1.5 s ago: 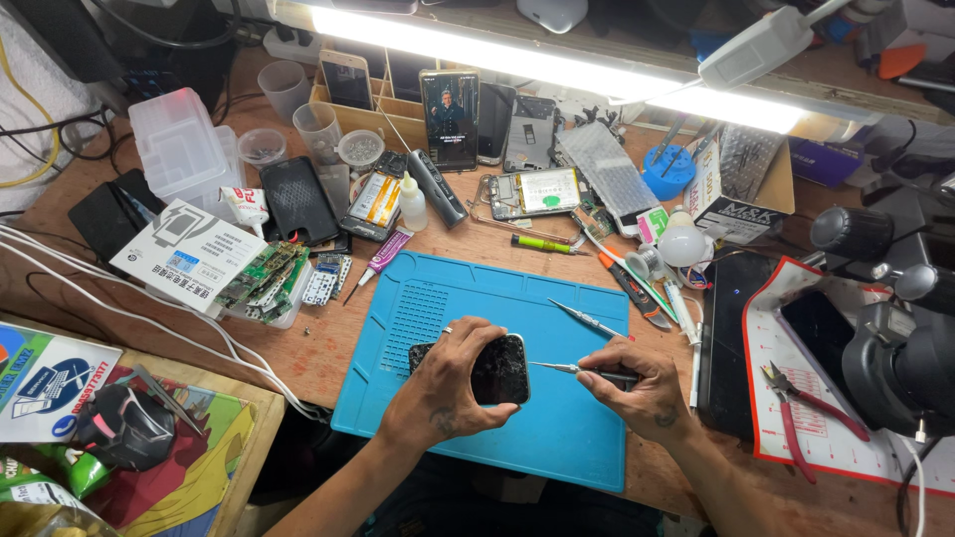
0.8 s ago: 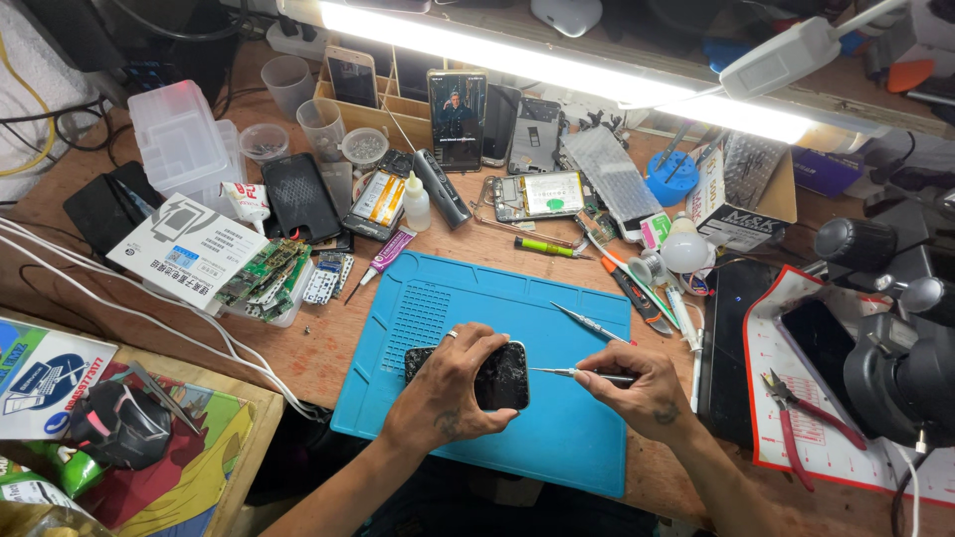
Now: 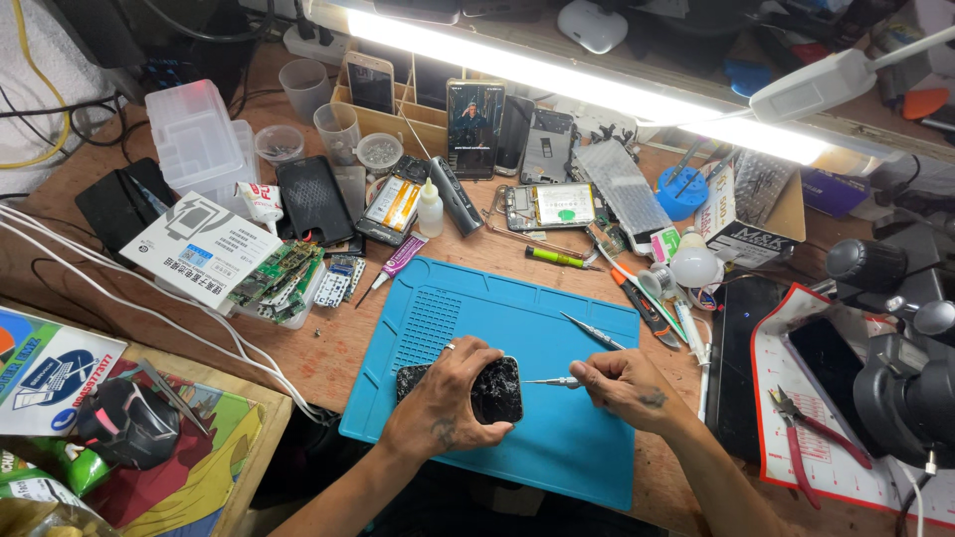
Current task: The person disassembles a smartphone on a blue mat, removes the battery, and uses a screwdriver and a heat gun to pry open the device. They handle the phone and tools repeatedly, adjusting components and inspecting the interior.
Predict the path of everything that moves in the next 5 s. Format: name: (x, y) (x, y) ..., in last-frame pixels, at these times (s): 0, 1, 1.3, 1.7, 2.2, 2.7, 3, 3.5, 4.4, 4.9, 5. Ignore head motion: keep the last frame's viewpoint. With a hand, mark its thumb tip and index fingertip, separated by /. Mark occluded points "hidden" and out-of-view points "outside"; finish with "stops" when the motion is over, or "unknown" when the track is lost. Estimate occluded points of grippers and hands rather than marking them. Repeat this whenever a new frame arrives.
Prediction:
precision screwdriver with orange cap: (575, 382) (579, 382) (580, 382) (580, 379) (580, 380) (577, 379) (576, 379) (571, 356) (576, 339) (523, 283) (525, 283)
left hand: (506, 430)/(499, 359) (507, 427)/(500, 358) (507, 429)/(501, 359) (510, 428)/(501, 356) (510, 426)/(503, 355) (511, 426)/(502, 354) (511, 425)/(502, 352) (513, 422)/(503, 347) (518, 421)/(507, 346) (510, 416)/(490, 334) (510, 416)/(490, 334)
right hand: (576, 383)/(578, 390) (569, 393)/(568, 381) (570, 387)/(566, 378) (572, 390)/(569, 377) (573, 388)/(570, 379) (574, 381)/(566, 377) (573, 381)/(564, 377) (567, 371)/(556, 358) (548, 335)/(557, 342) (505, 285)/(509, 281) (511, 282)/(514, 279)

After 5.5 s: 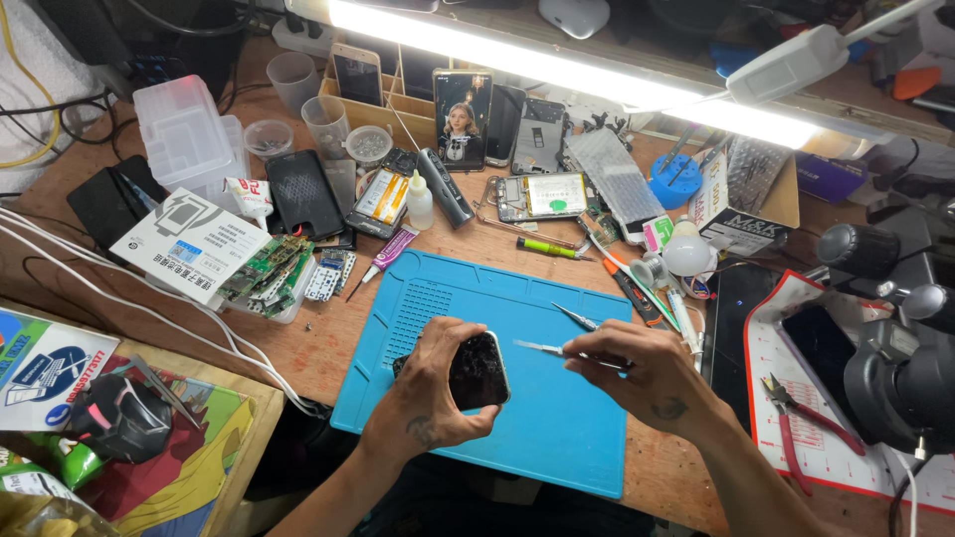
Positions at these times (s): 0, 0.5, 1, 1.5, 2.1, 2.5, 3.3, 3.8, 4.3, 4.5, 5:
precision screwdriver with orange cap: (576, 355) (570, 375) (569, 376) (573, 378) stops
left hand: (493, 411)/(481, 329) (496, 414)/(483, 331) (496, 416)/(485, 333) (500, 420)/(492, 340) stops
right hand: (572, 367)/(567, 351) (566, 388)/(560, 374) (566, 388)/(562, 376) (571, 378)/(575, 379) (572, 392)/(565, 377) (575, 387)/(570, 379) (574, 391)/(566, 377) (574, 388)/(564, 365) (574, 385)/(571, 376) (575, 379)/(572, 380) (568, 387)/(564, 375)

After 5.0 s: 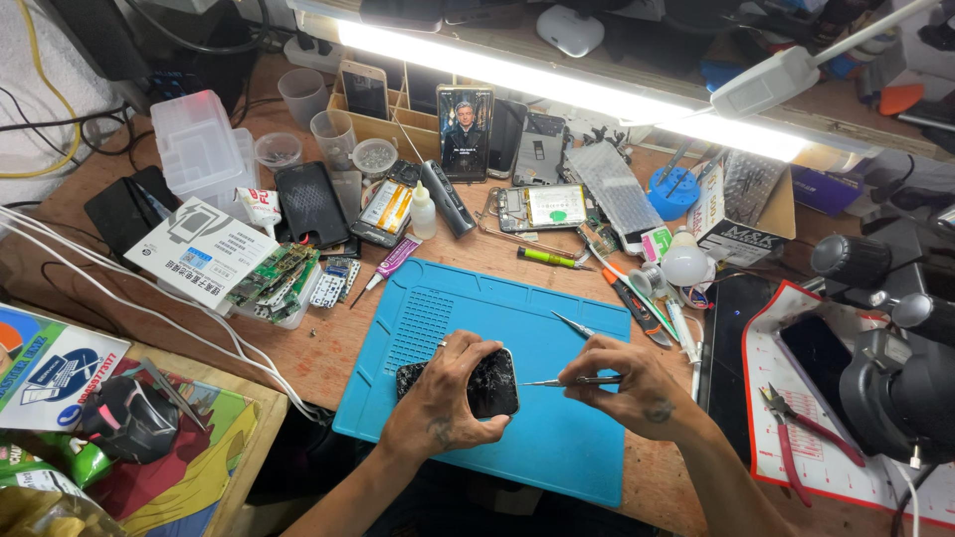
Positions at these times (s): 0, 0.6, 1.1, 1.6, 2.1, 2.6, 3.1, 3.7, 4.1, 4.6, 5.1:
smartphone with shattered black screen: (461, 385) (463, 384) (461, 385) (460, 384) (460, 384) (459, 382) (452, 377) (446, 374) (473, 391) (492, 378) (510, 385)
precision screwdriver with orange cap: (575, 382) (574, 382) (573, 381) (573, 381) (559, 361) (539, 366) (519, 283) (558, 296) (629, 333) (630, 346) (630, 346)
left hand: (503, 423)/(496, 348) (502, 422)/(496, 348) (502, 421)/(496, 349) (503, 419)/(495, 346) (501, 419)/(495, 345) (502, 417)/(493, 343) (491, 412)/(479, 334) (483, 407)/(470, 329) (518, 428)/(513, 354) (532, 413)/(501, 330) (540, 413)/(499, 339)
right hand: (566, 394)/(562, 382) (569, 386)/(566, 381) (568, 383)/(567, 387) (567, 392)/(563, 380) (552, 375)/(547, 366) (516, 379)/(522, 385) (510, 287)/(525, 292) (552, 299)/(556, 293) (626, 341)/(632, 322) (605, 363)/(610, 326) (529, 452)/(512, 346)

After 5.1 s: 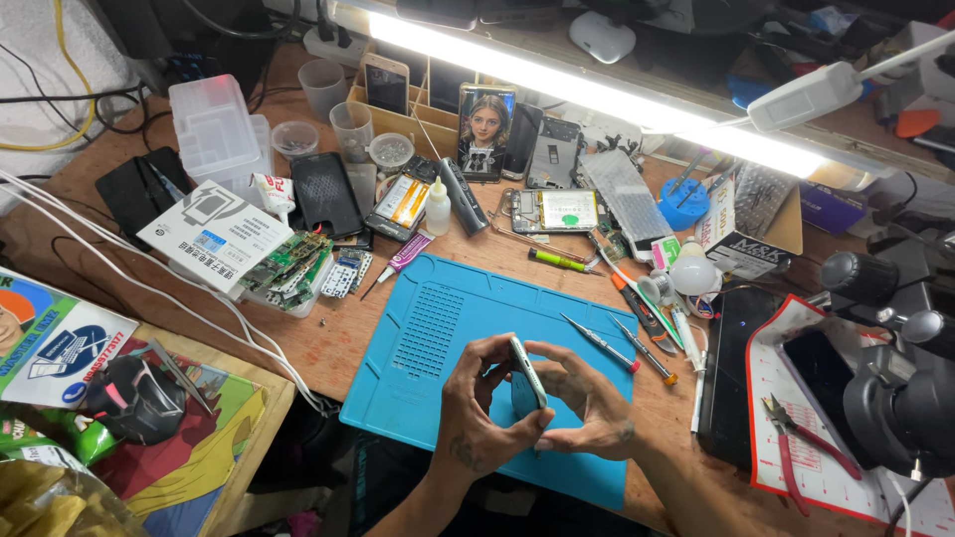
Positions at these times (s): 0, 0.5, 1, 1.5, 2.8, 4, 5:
smartphone with shattered black screen: (524, 383) (541, 389) (542, 400) (542, 414) (541, 413) (495, 404) (494, 406)
orange and black utility knife: (643, 312) (643, 312) (643, 312) (643, 312) (643, 312) (636, 308) (683, 323)
left hand: (554, 411)/(514, 337) (556, 420)/(538, 344) (554, 433)/(538, 350) (558, 449)/(537, 366) (538, 449)/(540, 364) (542, 445)/(533, 367) (541, 448)/(525, 369)
right hand: (540, 450)/(524, 345) (555, 456)/(537, 354) (556, 459)/(531, 363) (547, 469)/(523, 392) (548, 468)/(533, 367) (646, 329)/(653, 312) (699, 359)/(699, 324)

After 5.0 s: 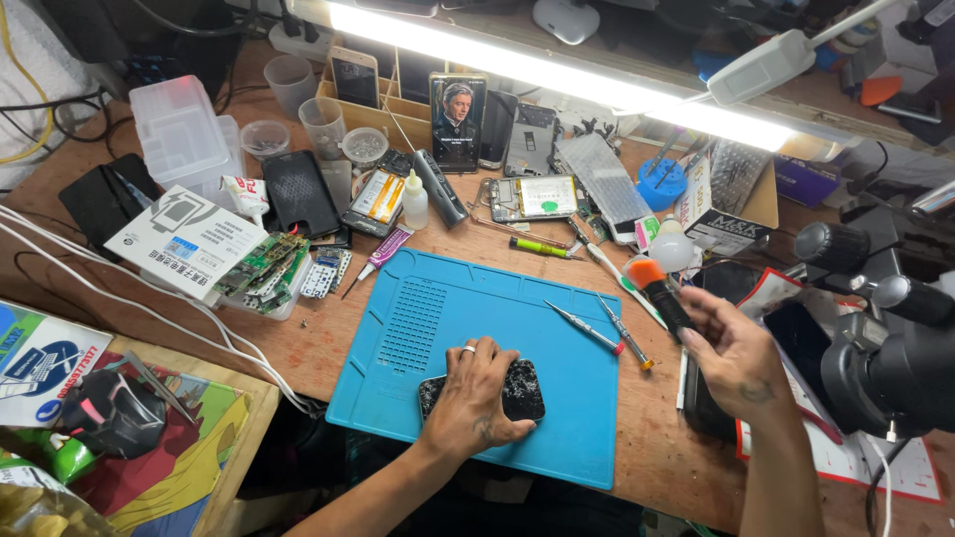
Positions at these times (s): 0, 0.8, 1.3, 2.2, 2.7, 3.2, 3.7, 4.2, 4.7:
smartphone with shattered black screen: (482, 395) (493, 388) (488, 385) (488, 383) (487, 378) stops
orange and black utility knife: (664, 301) (635, 402) (622, 409) (606, 385) (607, 382) (612, 381) (616, 387) (638, 392) (585, 412)
left hand: (530, 434)/(511, 357) (537, 421)/(518, 348) (534, 415)/(513, 344) (532, 415)/(509, 339) (532, 408)/(509, 336) (536, 406)/(512, 336) (540, 405)/(513, 340) (534, 361)/(486, 330) (535, 352)/(483, 318)
right hand: (681, 336)/(680, 302) (591, 392)/(587, 388) (579, 395)/(585, 395) (588, 383)/(584, 388) (586, 386)/(584, 384) (587, 378)/(580, 377) (577, 380)/(579, 379) (588, 385)/(595, 371) (545, 405)/(544, 392)

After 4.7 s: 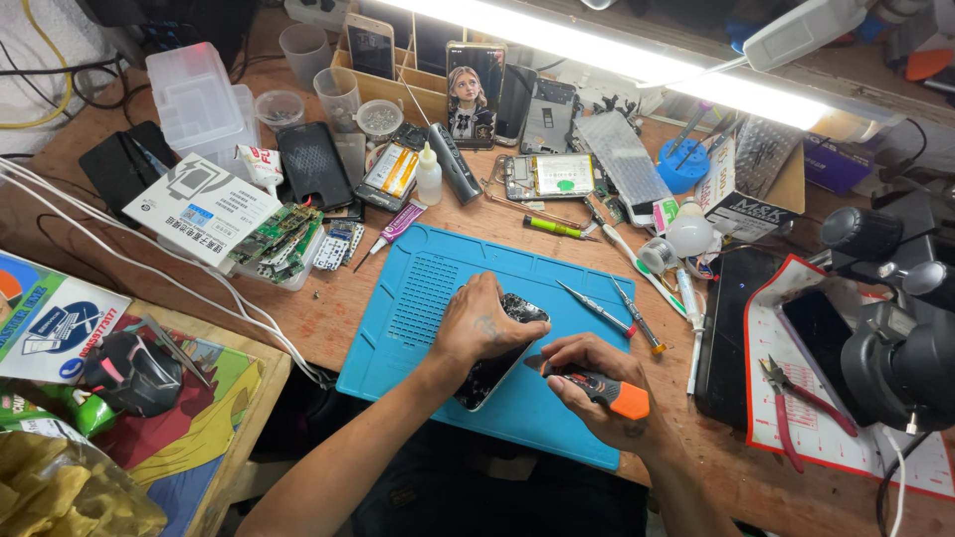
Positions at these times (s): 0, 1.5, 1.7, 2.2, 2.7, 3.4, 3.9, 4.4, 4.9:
orange and black utility knife: (594, 386) (576, 395) (591, 386) (585, 405) (562, 417) (578, 421) (697, 357) (658, 324) (656, 327)
left hand: (544, 331)/(494, 296) (545, 334)/(499, 290) (545, 330)/(495, 290) (546, 327)/(493, 292) (548, 328)/(494, 290) (548, 335)/(498, 298) (536, 385)/(532, 329) (536, 387)/(534, 325) (468, 398)/(435, 314)
right hand: (553, 382)/(553, 369) (539, 385)/(547, 367) (558, 370)/(551, 359) (542, 392)/(538, 376) (518, 410)/(521, 399) (542, 415)/(536, 398) (651, 355)/(664, 346) (638, 342)/(684, 329) (533, 399)/(513, 317)

